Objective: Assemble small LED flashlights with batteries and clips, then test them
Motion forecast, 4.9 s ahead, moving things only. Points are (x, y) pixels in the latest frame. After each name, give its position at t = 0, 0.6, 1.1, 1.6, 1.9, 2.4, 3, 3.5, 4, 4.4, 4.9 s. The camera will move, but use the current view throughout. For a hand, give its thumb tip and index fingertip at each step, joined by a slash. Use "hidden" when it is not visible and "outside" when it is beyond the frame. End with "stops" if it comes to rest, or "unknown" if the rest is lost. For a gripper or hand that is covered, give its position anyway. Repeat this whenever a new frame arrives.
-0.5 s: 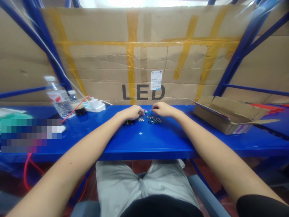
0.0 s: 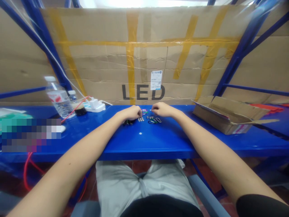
purple mini flashlight with clip: (142, 113) (142, 111) (147, 106) (148, 108) (148, 107) (149, 104) stops
purple flashlight barrel: hidden hidden hidden hidden hidden (144, 109) (141, 113) hidden hidden hidden (122, 120)
left hand: (136, 116)/(141, 118) (141, 111)/(141, 111) (146, 106)/(147, 107) (145, 108)/(147, 110) (145, 109)/(146, 111) (145, 107)/(145, 111) (139, 115)/(142, 116) (138, 114)/(141, 117) (135, 114)/(139, 116) (127, 108)/(128, 108) (126, 117)/(125, 116)
right hand: (154, 111)/(153, 114) (152, 110)/(150, 110) (146, 109)/(147, 110) (148, 110)/(150, 110) (148, 110)/(149, 110) (151, 106)/(149, 108) stops

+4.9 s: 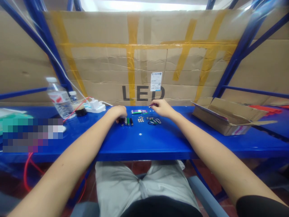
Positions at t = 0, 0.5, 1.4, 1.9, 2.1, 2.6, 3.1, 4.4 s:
left hand: (126, 118)/(125, 117) (142, 116)/(145, 118) (137, 114)/(146, 115) (137, 116)/(144, 119) (137, 116)/(143, 119) (143, 109)/(146, 108) (147, 107)/(147, 106) (146, 106)/(147, 105)
right hand: (153, 106)/(149, 108) (154, 106)/(149, 108) (154, 106)/(150, 108) (153, 107)/(149, 108) (153, 107)/(149, 108) (151, 106)/(150, 108) (147, 106)/(150, 110) (147, 104)/(151, 109)

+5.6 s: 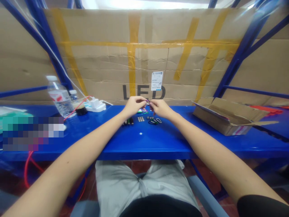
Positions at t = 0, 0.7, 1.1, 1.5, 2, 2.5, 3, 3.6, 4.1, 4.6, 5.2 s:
purple mini flashlight with clip: (148, 102) (147, 100) (147, 102) (147, 102) (148, 104) (154, 104) (156, 114) (157, 117) (157, 120) stops
left hand: (146, 103)/(148, 102) (145, 102)/(146, 103) (146, 103)/(147, 104) (147, 104)/(148, 104) (149, 105)/(145, 101) (146, 110)/(147, 109) (149, 114)/(148, 114) (147, 116)/(148, 115) (142, 110)/(145, 111) (147, 118)/(151, 118) (136, 113)/(138, 114)
right hand: (150, 103)/(151, 109) (151, 106)/(145, 97) (150, 106)/(147, 105) (149, 105)/(148, 106) (148, 106)/(148, 107) (157, 106)/(155, 107) (158, 114)/(157, 115) (159, 116)/(159, 116) (160, 117)/(160, 119) (157, 116)/(153, 116) (157, 114)/(153, 113)

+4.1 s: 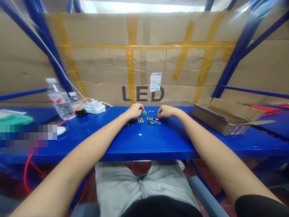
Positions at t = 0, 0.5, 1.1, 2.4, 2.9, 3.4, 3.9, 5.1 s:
green mini flashlight with clip: hidden hidden (139, 114) (148, 109) (148, 109) (149, 107) (151, 107) (151, 108)
green flashlight barrel: hidden hidden hidden hidden hidden (144, 110) (140, 115) hidden
left hand: (141, 111)/(145, 112) (147, 119)/(150, 118) (136, 114)/(138, 115) (146, 111)/(145, 112) (147, 108)/(146, 113) (144, 108)/(146, 110) (139, 115)/(142, 117) (136, 115)/(141, 116)
right hand: (160, 118)/(159, 119) (156, 117)/(153, 117) (157, 115)/(153, 114) (149, 111)/(151, 114) (150, 110)/(150, 113) (150, 108)/(150, 111) (150, 109)/(152, 111) (151, 110)/(152, 113)

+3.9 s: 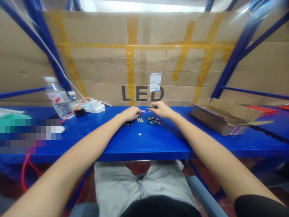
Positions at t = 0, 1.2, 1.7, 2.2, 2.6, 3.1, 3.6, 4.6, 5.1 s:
green flashlight barrel: (139, 115) hidden (120, 117) (118, 121) stops
left hand: (139, 115)/(141, 116) (136, 115)/(141, 116) (122, 112)/(123, 111) (127, 116)/(127, 115) (139, 110)/(140, 110) (147, 109)/(146, 108) (144, 107)/(143, 106) (146, 108)/(147, 107) (138, 109)/(139, 107)
right hand: (150, 109)/(152, 111) (150, 110)/(151, 112) (149, 110)/(153, 113) (149, 110)/(150, 113) (148, 110)/(152, 113) (147, 108)/(150, 111) (146, 105)/(149, 103) (146, 109)/(148, 109) (149, 108)/(152, 107)

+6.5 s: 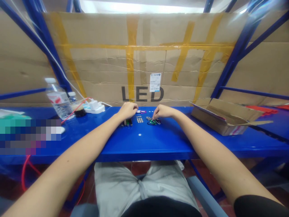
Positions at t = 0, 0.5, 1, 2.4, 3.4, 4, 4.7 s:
blue mini flashlight with clip: hidden (138, 113) (137, 113) (143, 107) (148, 108) (150, 107) (150, 107)
left hand: (136, 109)/(139, 111) (135, 113)/(137, 114) (135, 114)/(138, 113) (141, 107)/(146, 106) (144, 106)/(146, 111) (140, 115)/(142, 117) (135, 113)/(141, 113)
right hand: (154, 119)/(153, 119) (154, 113)/(155, 115) (153, 109)/(154, 112) (149, 109)/(148, 105) (150, 107)/(153, 112) stops

